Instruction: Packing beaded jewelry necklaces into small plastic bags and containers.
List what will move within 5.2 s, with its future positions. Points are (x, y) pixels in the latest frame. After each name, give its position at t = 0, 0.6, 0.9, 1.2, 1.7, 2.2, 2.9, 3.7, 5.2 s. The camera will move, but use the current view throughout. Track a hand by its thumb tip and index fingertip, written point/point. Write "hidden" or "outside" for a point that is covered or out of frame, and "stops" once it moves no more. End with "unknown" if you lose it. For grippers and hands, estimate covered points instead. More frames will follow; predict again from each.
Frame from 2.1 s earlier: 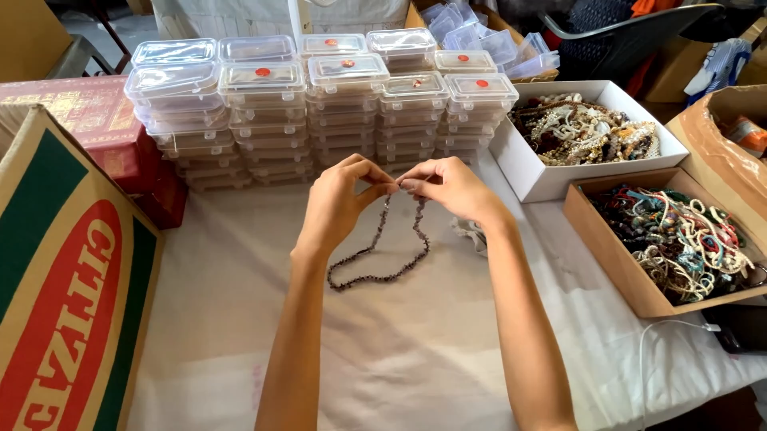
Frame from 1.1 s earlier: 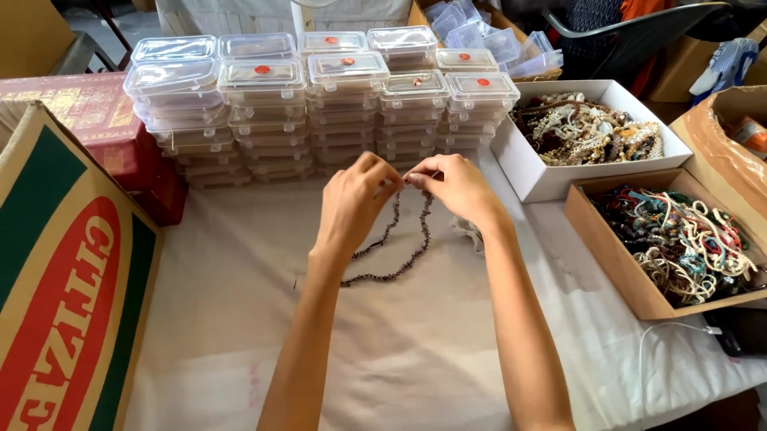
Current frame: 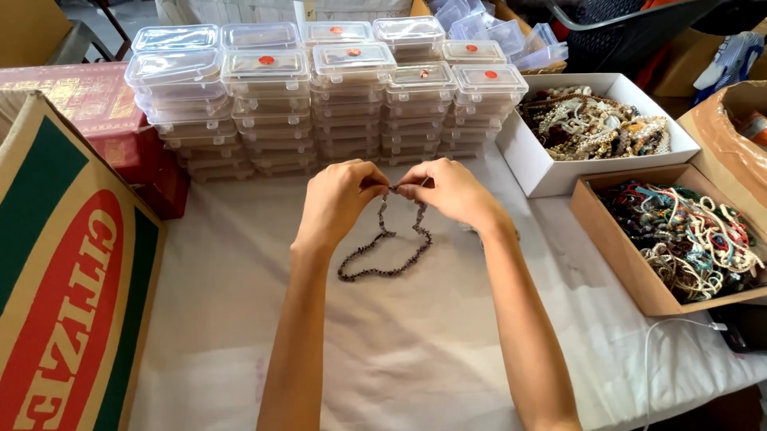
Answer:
dark purple chip-bead necklace: (389, 243) (415, 221) (436, 179) (438, 170) (472, 163) (442, 190) (388, 232) (395, 221) (406, 224)
small off-white wiping cloth: (483, 229) (483, 229) (483, 229) (483, 229) (483, 229) (483, 229) (483, 229) hidden (334, 232)
left hand: (387, 190)/(383, 183) (431, 184)/(446, 175) (424, 194)/(436, 201) (403, 193)/(409, 199) (379, 201)/(380, 189) (355, 222)/(355, 204) (367, 237)/(361, 222) (338, 214)/(330, 199) (343, 260)/(334, 247)
right hand: (400, 193)/(400, 188) (432, 143)/(421, 144) (502, 102)/(500, 83) (545, 93)/(548, 76) (578, 94)/(581, 84) (535, 101)/(539, 92) (435, 197)/(417, 194) (450, 213)/(461, 212) (380, 252)/(366, 231)

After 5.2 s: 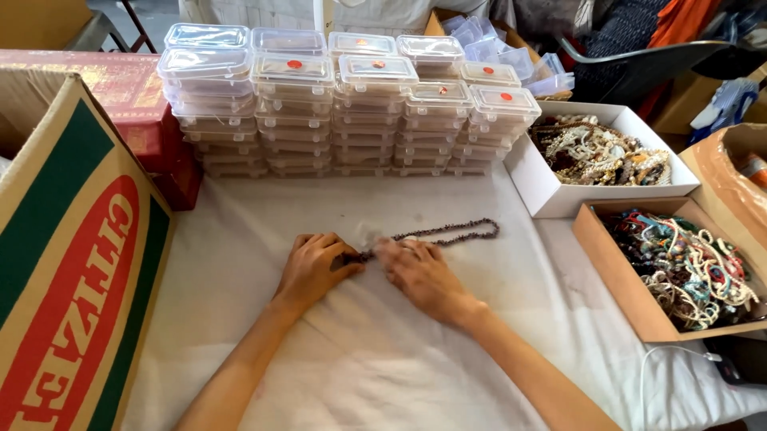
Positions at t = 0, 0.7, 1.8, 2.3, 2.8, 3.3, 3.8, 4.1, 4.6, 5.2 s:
small off-white wiping cloth: (376, 241) (378, 238) (486, 217) (503, 238) (499, 214) (387, 228) (488, 205) (394, 247) (401, 229) (542, 217)
right hand: (398, 263)/(385, 242) (409, 260)/(389, 243) (500, 220)/(479, 210) (496, 236)/(493, 222) (495, 222)/(496, 220) (407, 259)/(397, 248) (496, 221)/(488, 214) (418, 254)/(401, 242) (428, 255)/(422, 253) (565, 209)/(553, 216)

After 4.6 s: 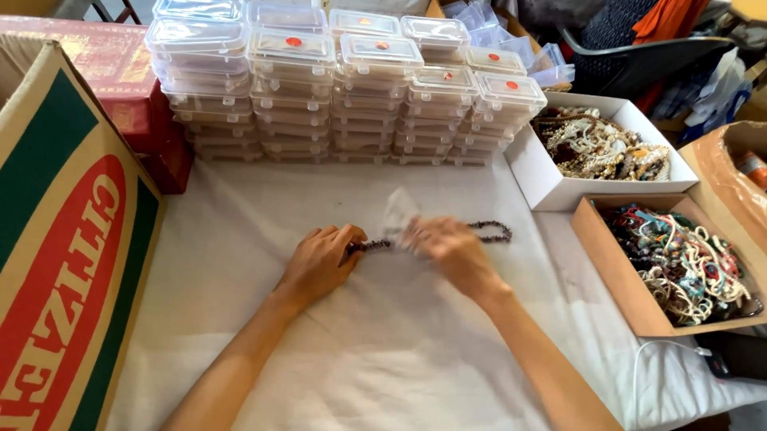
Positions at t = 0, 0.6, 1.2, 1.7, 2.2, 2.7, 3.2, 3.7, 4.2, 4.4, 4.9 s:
small off-white wiping cloth: (400, 219) (540, 209) (533, 224) stops
left hand: (360, 254)/(359, 241) (353, 255)/(358, 242) (366, 259)/(355, 253) (366, 259)/(356, 254) (367, 258)/(356, 254) (366, 258)/(356, 254) (368, 258)/(356, 254) (367, 258)/(355, 255) (380, 256)/(372, 249) (437, 260)/(433, 246) (439, 248)/(431, 239)
right hand: (425, 246)/(420, 243) (563, 202)/(551, 209) (453, 233)/(444, 226) (444, 243)/(446, 237) (448, 238)/(450, 233) (452, 242)/(449, 237) (451, 248)/(456, 245) (454, 247)/(458, 239) (452, 250)/(449, 239) (452, 254)/(453, 244) (447, 243)/(448, 235)

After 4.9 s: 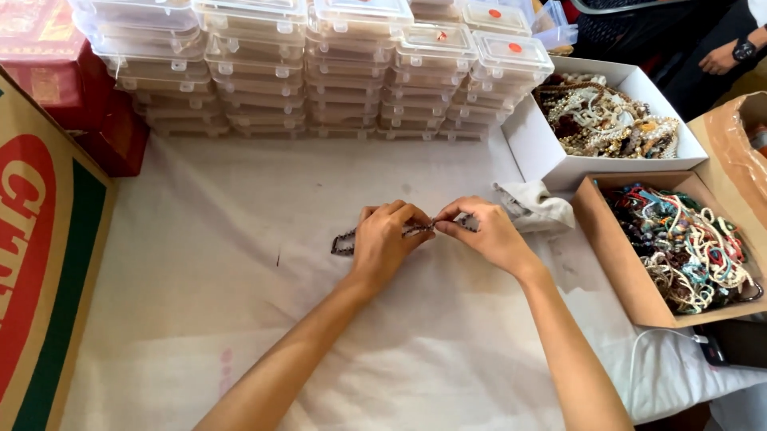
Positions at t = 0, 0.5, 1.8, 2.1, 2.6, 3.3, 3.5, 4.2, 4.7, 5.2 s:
dark purple chip-bead necklace: (422, 227) (423, 226) (420, 227) (420, 226) (419, 227) (417, 229) (419, 228) (430, 225) (434, 223) (439, 228)
small off-white wiping cloth: (536, 208) (536, 208) (536, 208) (536, 208) (536, 208) (536, 208) (536, 208) (536, 208) (536, 208) (541, 190)
left hand: (431, 233)/(423, 224) (430, 223)/(425, 222) (428, 222)/(422, 221) (427, 220)/(424, 216) (425, 216)/(420, 215) (424, 218)/(419, 215) (428, 219)/(421, 215) (430, 222)/(417, 204) (428, 220)/(418, 204) (395, 245)/(397, 230)
right hand: (441, 228)/(441, 219) (442, 223)/(443, 216) (442, 225)/(443, 217) (440, 226)/(441, 217) (438, 226)/(434, 215) (432, 228)/(429, 219) (433, 226)/(432, 219) (482, 195)/(482, 191) (432, 242)/(428, 209) (498, 221)/(506, 187)

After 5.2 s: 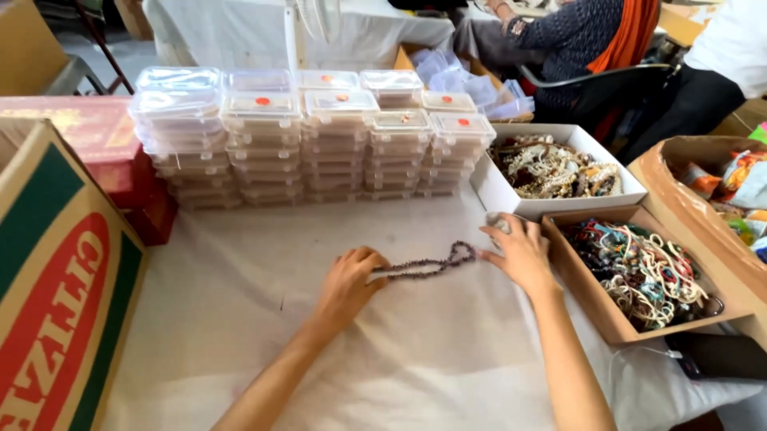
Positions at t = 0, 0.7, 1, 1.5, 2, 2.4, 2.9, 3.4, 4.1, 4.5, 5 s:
dark purple chip-bead necklace: (422, 265) (420, 264) (407, 265) (409, 259) (389, 248) (393, 236) (423, 216) (425, 217) (393, 222) (385, 229) (415, 228)
small off-white wiping cloth: (501, 225) (350, 269) (471, 237) (537, 246) stops
left hand: (386, 282)/(386, 269) (343, 291)/(341, 254) (347, 287)/(342, 269) (362, 266)/(361, 252) (375, 173)/(358, 161) (387, 189)/(390, 174) (394, 209)/(390, 213) (386, 200)/(380, 223) (357, 168)/(368, 171) (380, 187)/(387, 183) (401, 199)/(412, 206)
right hand: (476, 256)/(480, 227) (383, 293)/(358, 284) (495, 251)/(479, 242) (458, 221)/(465, 212) (387, 185)/(378, 186) (411, 167)/(406, 165) (460, 145)/(458, 145) (470, 144)/(472, 143) (398, 202)/(402, 192) (388, 197)/(389, 189) (408, 175)/(411, 172)

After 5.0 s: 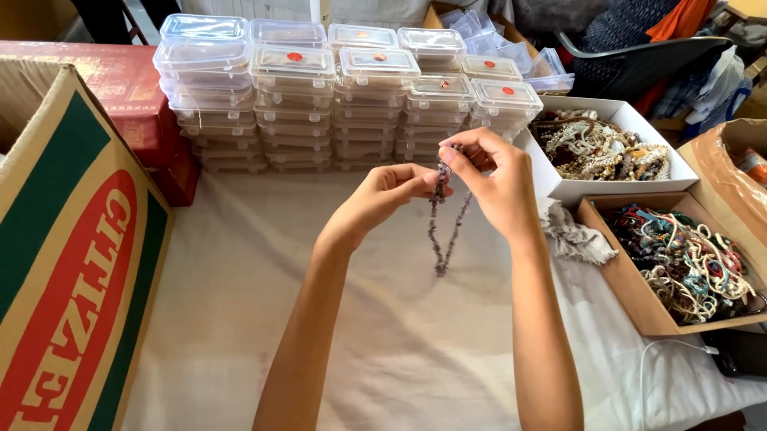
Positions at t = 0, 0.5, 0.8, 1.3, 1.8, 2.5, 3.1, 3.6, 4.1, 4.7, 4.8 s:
dark purple chip-bead necklace: (447, 210) (415, 197) (388, 193) (383, 185) (411, 210) (378, 191) (382, 194) (370, 195) (389, 180) stops
left hand: (434, 178)/(443, 185) (410, 159)/(421, 156) (397, 149)/(404, 140) (374, 144)/(375, 128) (402, 170)/(406, 187) (398, 153)/(401, 168) (381, 133)/(397, 145) (370, 164)/(369, 153) (390, 155)/(397, 153) (378, 143)/(388, 141) (374, 146)/(382, 142)
right hand: (444, 152)/(447, 149) (431, 166)/(428, 139) (399, 211)/(389, 185) (408, 204)/(406, 188) (419, 174)/(416, 158) (410, 190)/(411, 175) (372, 226)/(370, 206) (398, 218)/(387, 195) (413, 177)/(418, 145) (389, 215)/(395, 177) (390, 214)/(398, 172)

